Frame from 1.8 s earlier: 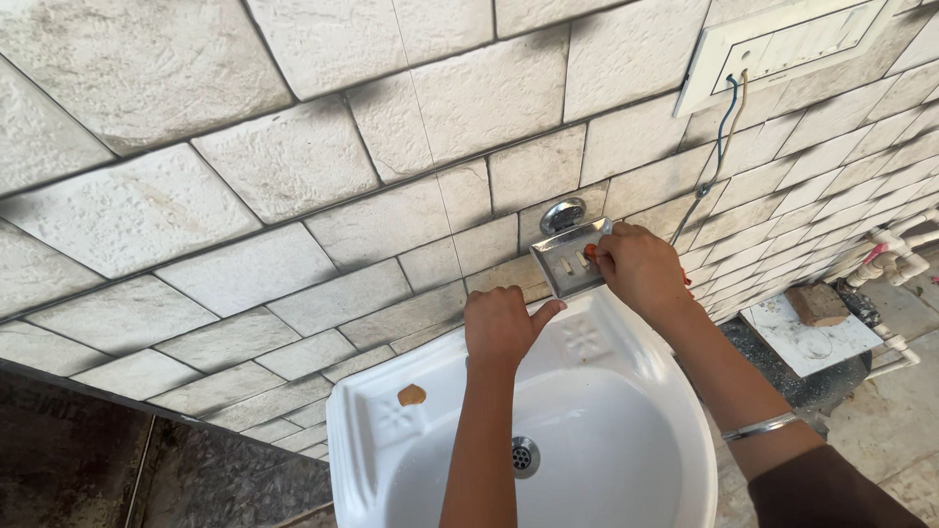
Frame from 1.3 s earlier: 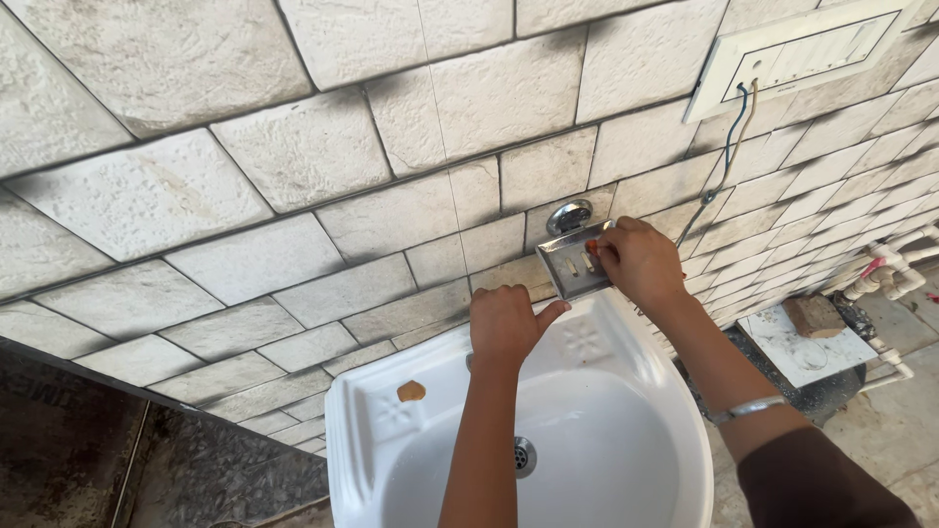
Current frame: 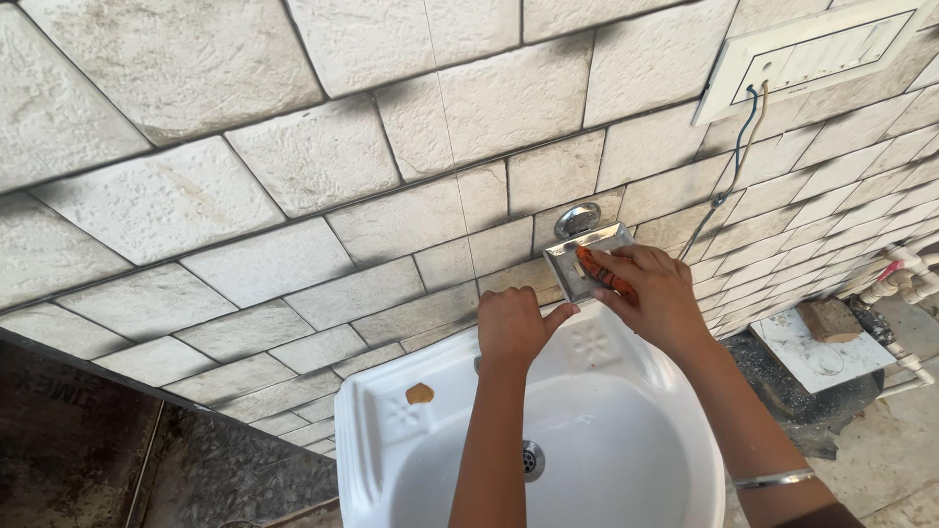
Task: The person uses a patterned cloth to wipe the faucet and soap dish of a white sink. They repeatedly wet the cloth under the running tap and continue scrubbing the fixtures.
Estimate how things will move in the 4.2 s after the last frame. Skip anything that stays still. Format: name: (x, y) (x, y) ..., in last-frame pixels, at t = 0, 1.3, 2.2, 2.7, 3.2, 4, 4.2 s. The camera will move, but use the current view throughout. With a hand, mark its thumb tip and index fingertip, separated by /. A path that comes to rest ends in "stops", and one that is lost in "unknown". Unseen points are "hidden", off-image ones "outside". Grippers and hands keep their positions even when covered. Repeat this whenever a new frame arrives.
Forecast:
orange patterned cloth: (602, 273) (564, 260) (573, 246) (563, 259) (560, 274) (602, 268) (602, 255)
right hand: (599, 295)/(598, 256) (583, 268)/(566, 257) (596, 263)/(584, 240) (595, 274)/(573, 255) (590, 284)/(572, 275) (647, 281)/(606, 262) (635, 268)/(611, 249)

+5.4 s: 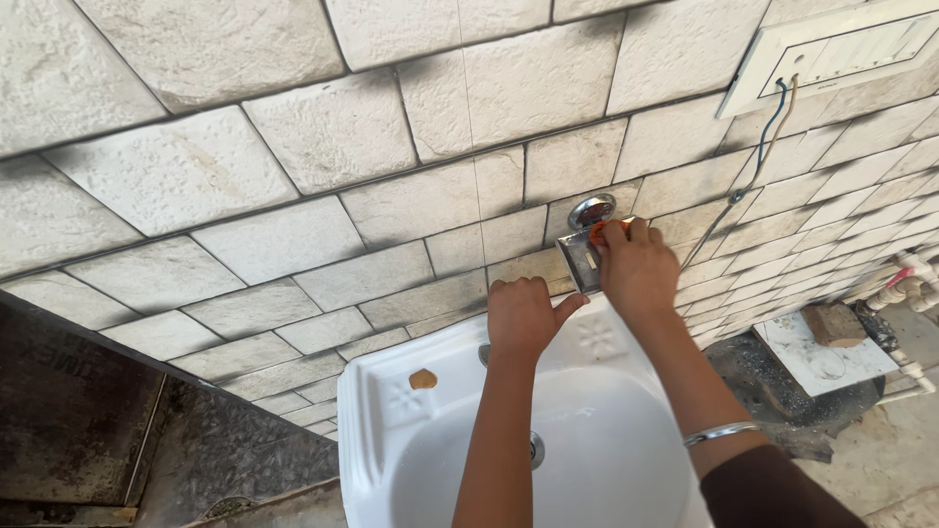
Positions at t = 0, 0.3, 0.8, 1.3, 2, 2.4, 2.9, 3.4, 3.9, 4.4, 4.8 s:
orange patterned cloth: (602, 233) (598, 231) (600, 232) (567, 260) (572, 260) (625, 248) (562, 242) (577, 300) (646, 251) (621, 241) (603, 243)
left hand: (589, 304)/(536, 322) (590, 306)/(535, 322) (588, 304)/(532, 321) (587, 304)/(534, 322) (590, 303)/(538, 316) (561, 303)/(542, 306) (557, 298)/(539, 306) (557, 299)/(538, 304) (561, 296)/(539, 305) (584, 302)/(536, 312) (582, 301)/(536, 313)
right hand: (603, 245)/(610, 236) (607, 244)/(610, 233) (607, 240)/(608, 233) (576, 275)/(573, 265) (579, 270)/(585, 263) (614, 257)/(618, 244) (575, 260)/(572, 244) (601, 304)/(586, 297) (642, 243)/(634, 231) (629, 263)/(624, 224) (609, 258)/(607, 234)

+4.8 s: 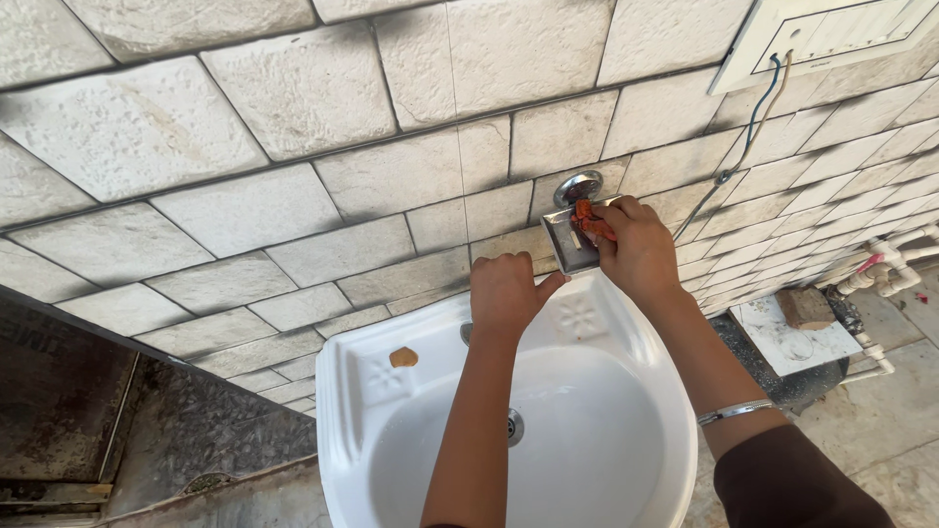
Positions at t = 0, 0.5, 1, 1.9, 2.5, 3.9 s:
orange patterned cloth: (591, 221) (574, 244) (585, 262) (660, 249) (571, 258) (638, 302)
right hand: (597, 237)/(596, 212) (592, 253)/(573, 234) (593, 270)/(576, 259) (663, 249)/(654, 233) (589, 266)/(574, 259) (633, 298)/(623, 287)

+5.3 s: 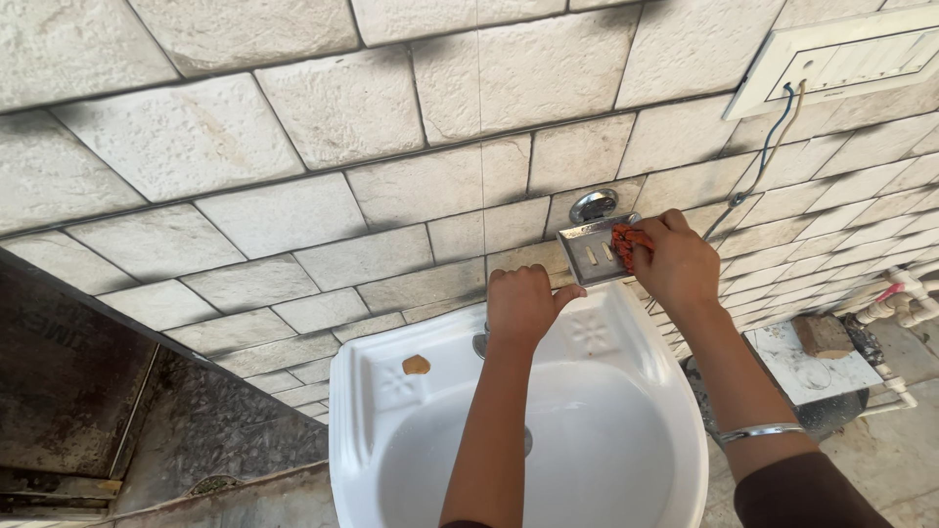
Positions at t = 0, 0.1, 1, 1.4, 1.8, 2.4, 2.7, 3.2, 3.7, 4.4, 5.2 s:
orange patterned cloth: (628, 243) (627, 235) (665, 231) (607, 248) (622, 250) (653, 220) (634, 199) (613, 230) (627, 237) (632, 190) (624, 193)
right hand: (641, 245)/(638, 229) (640, 239)/(638, 222) (656, 228)/(673, 188) (606, 258)/(608, 236) (631, 312)/(621, 231) (638, 217)/(627, 182) (632, 200)/(601, 189) (617, 198)/(598, 186) (604, 270)/(608, 204) (605, 202)/(601, 186) (587, 202)/(618, 188)

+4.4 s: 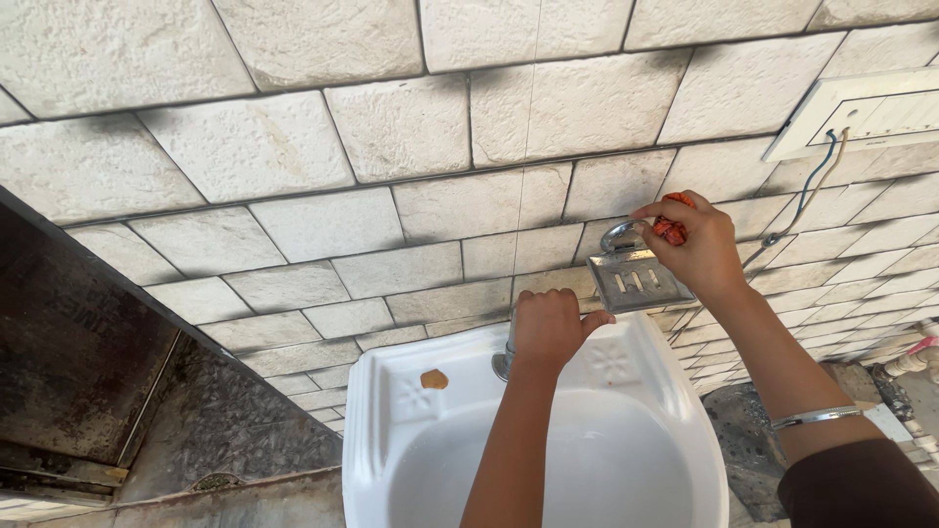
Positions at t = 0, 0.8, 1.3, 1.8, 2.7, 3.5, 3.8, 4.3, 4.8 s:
orange patterned cloth: (671, 223) (661, 225) (660, 220) (665, 232) (699, 269) (585, 405) (553, 405) (551, 415) (576, 461)
left hand: (616, 321)/(561, 329) (616, 321)/(561, 329) (617, 322)/(562, 329) (618, 322)/(562, 329) (616, 323)/(561, 329) (617, 323)/(562, 328) (622, 325)/(567, 327) (550, 324)/(519, 295) (517, 404)/(559, 405)
right hand: (642, 232)/(639, 216) (624, 231)/(656, 220) (632, 206)/(645, 231) (636, 219)/(649, 236) (712, 259)/(708, 235) (588, 340)/(573, 355) (539, 367)/(539, 367) (551, 380)/(545, 371) (522, 400)/(509, 393)

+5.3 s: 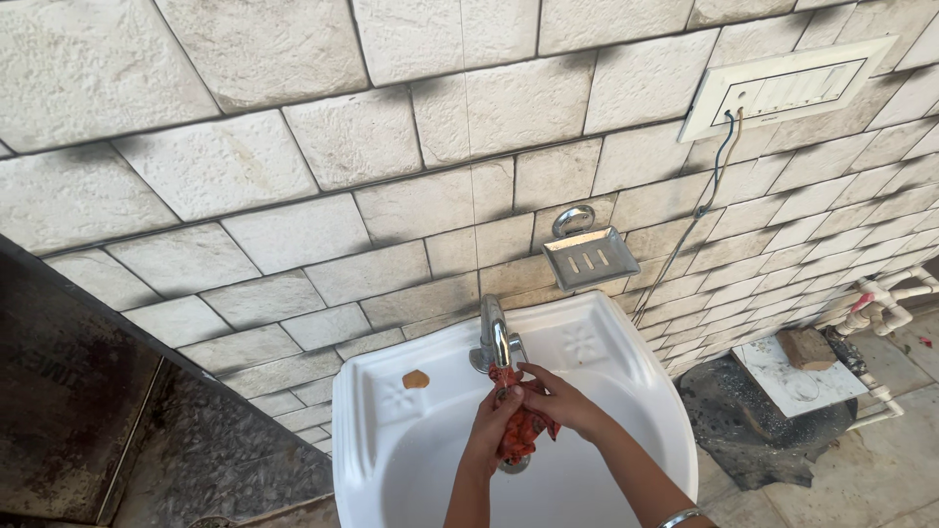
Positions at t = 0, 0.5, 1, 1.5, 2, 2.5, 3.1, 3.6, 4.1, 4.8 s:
orange patterned cloth: (518, 422) (518, 402) (512, 405) (505, 401) (502, 439) (518, 426) (512, 426) (500, 441) (536, 446) (518, 409)
left hand: (515, 386)/(519, 380) (495, 396)/(492, 396) (494, 419)/(496, 424) (455, 419)/(460, 425) (454, 427)/(444, 413) (478, 439)/(469, 442) (466, 406)/(464, 411) (484, 391)/(469, 402) (501, 379)/(512, 383) (477, 382)/(466, 386)
right hand: (519, 388)/(520, 370) (541, 375)/(539, 368) (534, 368)/(522, 357) (542, 374)/(538, 355) (559, 442)/(536, 416) (559, 403)/(556, 399) (546, 400)/(551, 401) (510, 401)/(517, 392) (511, 355)/(505, 363) (552, 386)/(544, 369)

